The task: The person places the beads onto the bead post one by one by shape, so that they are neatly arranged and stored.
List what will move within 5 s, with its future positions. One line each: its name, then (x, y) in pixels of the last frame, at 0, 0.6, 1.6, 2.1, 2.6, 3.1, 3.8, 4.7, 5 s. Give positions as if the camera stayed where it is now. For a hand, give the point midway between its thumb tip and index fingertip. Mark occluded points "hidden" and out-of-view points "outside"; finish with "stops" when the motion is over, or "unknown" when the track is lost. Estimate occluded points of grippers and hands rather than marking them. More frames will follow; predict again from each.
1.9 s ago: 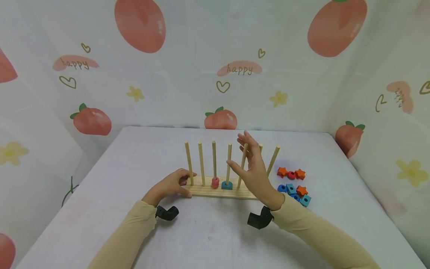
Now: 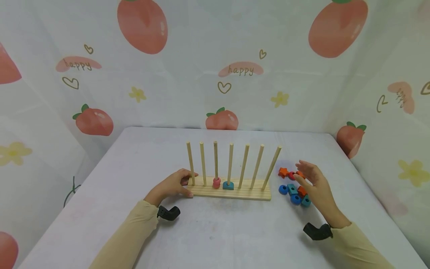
teal wooden block bead: (292, 189) (292, 189) (293, 185) (295, 174) (293, 164) (292, 154) (291, 151) (266, 134) (250, 134)
right hand: (296, 169) (289, 187) (288, 186) (290, 173) (289, 163) (286, 155) (290, 146) (269, 134) (253, 135)

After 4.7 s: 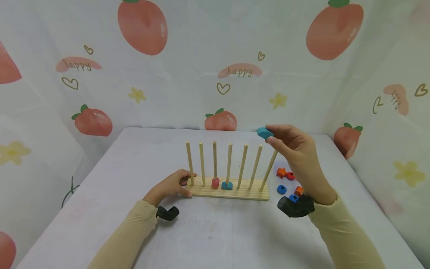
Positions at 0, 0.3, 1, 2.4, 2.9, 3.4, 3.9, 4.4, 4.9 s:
teal wooden block bead: (265, 134) (249, 134) (229, 142) (228, 164) (228, 181) stops
right hand: (267, 134) (251, 135) (228, 143) (228, 164) (227, 179) (226, 183) (226, 183) (226, 177) (231, 148)

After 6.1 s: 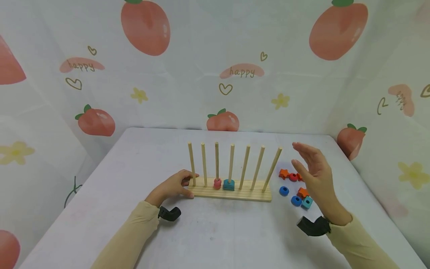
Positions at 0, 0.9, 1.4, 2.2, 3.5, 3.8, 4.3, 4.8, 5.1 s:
teal wooden block bead: (307, 203) (307, 203) (307, 202) (311, 198) (274, 175) (266, 168) (258, 154) (252, 142) (246, 136)
right hand: (295, 153) (309, 193) (306, 203) (310, 200) (268, 176) (260, 168) (254, 157) (250, 143) (245, 139)

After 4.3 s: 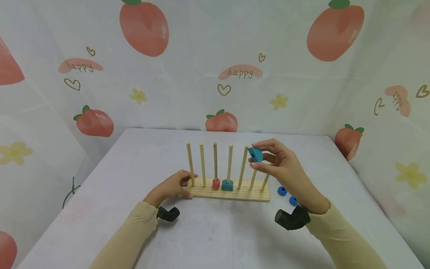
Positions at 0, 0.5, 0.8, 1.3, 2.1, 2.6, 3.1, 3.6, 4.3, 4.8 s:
teal wooden block bead: (255, 154) (250, 142) (244, 136) (231, 144) (230, 150) (229, 172) (228, 181) stops
right hand: (252, 157) (248, 143) (243, 139) (228, 144) (230, 149) (226, 173) (225, 181) (225, 182) (234, 148) (254, 139)

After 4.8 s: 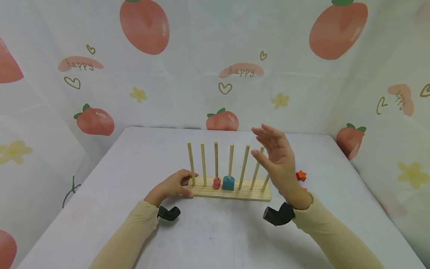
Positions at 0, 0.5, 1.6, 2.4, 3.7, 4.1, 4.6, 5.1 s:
round blue bead: (283, 190) (283, 190) (283, 190) (282, 189) (285, 139) (269, 140) (257, 142) (254, 141)
right hand: (256, 139) (293, 145) (279, 187) (277, 191) (281, 138) (265, 141) (254, 142) (250, 140)

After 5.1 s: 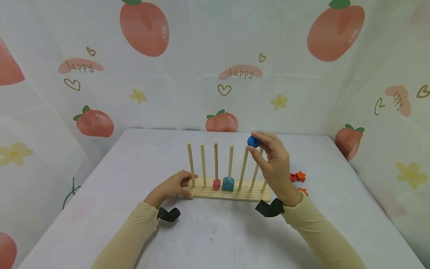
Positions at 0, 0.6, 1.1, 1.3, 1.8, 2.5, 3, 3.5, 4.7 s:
round blue bead: (253, 142) (248, 142) (248, 146) (247, 150) (243, 167) (241, 183) (240, 185) stops
right hand: (250, 141) (244, 142) (245, 144) (245, 148) (240, 166) (238, 184) (238, 184) (239, 184) (256, 148)

